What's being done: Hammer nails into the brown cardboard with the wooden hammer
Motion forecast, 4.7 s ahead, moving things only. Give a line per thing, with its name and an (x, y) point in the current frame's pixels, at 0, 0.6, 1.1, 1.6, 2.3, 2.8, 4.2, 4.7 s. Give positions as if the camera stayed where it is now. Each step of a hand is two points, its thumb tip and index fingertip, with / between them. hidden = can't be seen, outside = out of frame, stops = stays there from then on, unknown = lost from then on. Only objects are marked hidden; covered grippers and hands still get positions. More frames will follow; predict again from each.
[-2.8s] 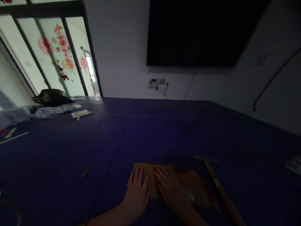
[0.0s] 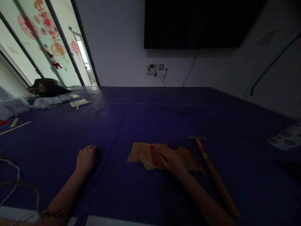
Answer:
small metal nail: hidden hidden hidden hidden (168, 141) (164, 144) (161, 148) (161, 147)
left hand: (94, 151)/(96, 151) (94, 151)/(93, 153) (95, 151)/(94, 152) (100, 147)/(101, 148) (160, 149)/(160, 149) (157, 153)/(160, 153) (159, 149)/(160, 149) (160, 149)/(161, 148)
right hand: (161, 156)/(157, 153) (162, 168)/(154, 157) (154, 167)/(147, 158) (153, 166)/(150, 153) (173, 139)/(169, 140) (163, 143)/(164, 144) (158, 149)/(158, 151) (160, 149)/(159, 144)

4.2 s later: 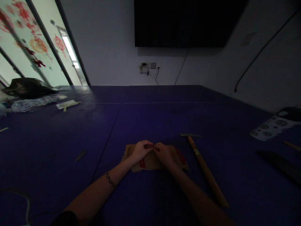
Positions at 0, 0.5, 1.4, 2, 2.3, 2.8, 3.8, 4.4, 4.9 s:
wooden-handled hammer: (197, 152) (197, 152) (198, 152) (198, 152) (172, 161) (161, 167) (162, 163) (165, 160) (163, 162)
right hand: (152, 148)/(152, 150) (154, 148)/(153, 143) unknown

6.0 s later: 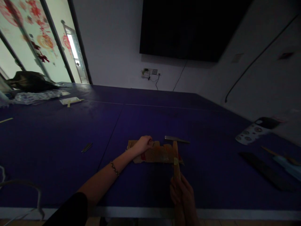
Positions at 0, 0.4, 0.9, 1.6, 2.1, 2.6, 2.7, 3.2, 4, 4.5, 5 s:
wooden-handled hammer: (176, 161) (175, 162) (175, 162) (174, 163) (173, 162) (172, 162) (172, 161) (171, 161) stops
small metal nail: hidden hidden hidden hidden hidden (99, 159) (100, 158) (131, 148) (152, 144) stops
left hand: (152, 148)/(152, 143) (116, 147)/(119, 144) (91, 160)/(91, 155) (89, 160)/(90, 155) (89, 164)/(94, 161) (97, 161)/(100, 159) (102, 160)/(105, 157) (131, 147)/(132, 150) (152, 146)/(152, 147) stops

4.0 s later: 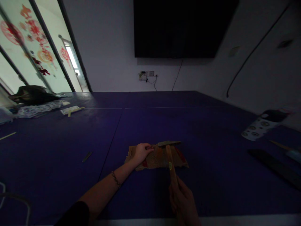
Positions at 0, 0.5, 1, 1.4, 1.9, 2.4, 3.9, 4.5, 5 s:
wooden-handled hammer: (171, 165) (172, 166) (171, 166) (171, 166) (171, 166) (171, 166) (163, 160) (160, 161) (161, 158)
right hand: (172, 181)/(170, 175) (172, 181)/(171, 175) (171, 181)/(171, 176) (171, 181)/(170, 176) (171, 181)/(170, 176) (171, 182)/(171, 176) (165, 182)/(166, 170) (164, 183)/(165, 172) (163, 185)/(164, 171)

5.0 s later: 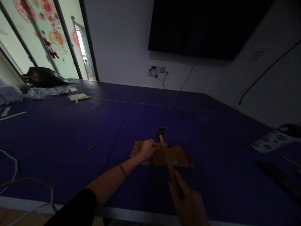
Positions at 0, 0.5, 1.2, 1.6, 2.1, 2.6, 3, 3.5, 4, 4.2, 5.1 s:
wooden-handled hammer: (167, 157) (180, 156) (178, 165) (177, 165) (178, 166) (178, 165) (179, 166) (179, 166) (179, 165) (179, 165) (175, 165)
small metal nail: hidden hidden hidden hidden hidden hidden hidden hidden (113, 152) (123, 150) (154, 145)
left hand: (157, 148)/(158, 149) (159, 149)/(159, 147) (159, 148)/(159, 148) (158, 151)/(158, 145) (133, 141)/(136, 138) (101, 156)/(101, 150) (101, 155)/(101, 150) (97, 156)/(103, 152) (111, 153)/(113, 153) (121, 152)/(123, 151) (154, 146)/(154, 145)
right hand: (169, 183)/(169, 170) (178, 181)/(180, 170) (177, 182)/(177, 175) (177, 182)/(176, 174) (177, 182)/(176, 174) (178, 182)/(177, 175) (178, 183)/(179, 177) (178, 182)/(178, 176) (178, 182)/(178, 177) (178, 182)/(178, 176) (175, 183)/(173, 175)

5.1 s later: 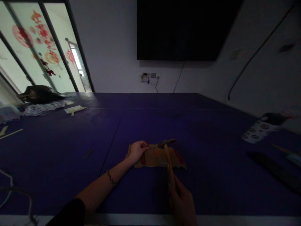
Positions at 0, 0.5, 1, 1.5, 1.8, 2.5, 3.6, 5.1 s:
wooden-handled hammer: (169, 165) (169, 166) (170, 167) (170, 167) (170, 167) (171, 165) (155, 164) (177, 167)
left hand: (148, 148)/(148, 148) (149, 150)/(148, 149) (150, 150)/(150, 150) (149, 150)/(148, 152) (148, 150)/(148, 152) (149, 151)/(149, 152) (149, 152)/(149, 152) (97, 157)/(101, 153)
right hand: (168, 183)/(169, 175) (169, 183)/(170, 176) (169, 183)/(170, 178) (169, 183)/(170, 177) (169, 183)/(170, 178) (170, 182)/(172, 176) (159, 187)/(159, 175) (177, 184)/(176, 179)

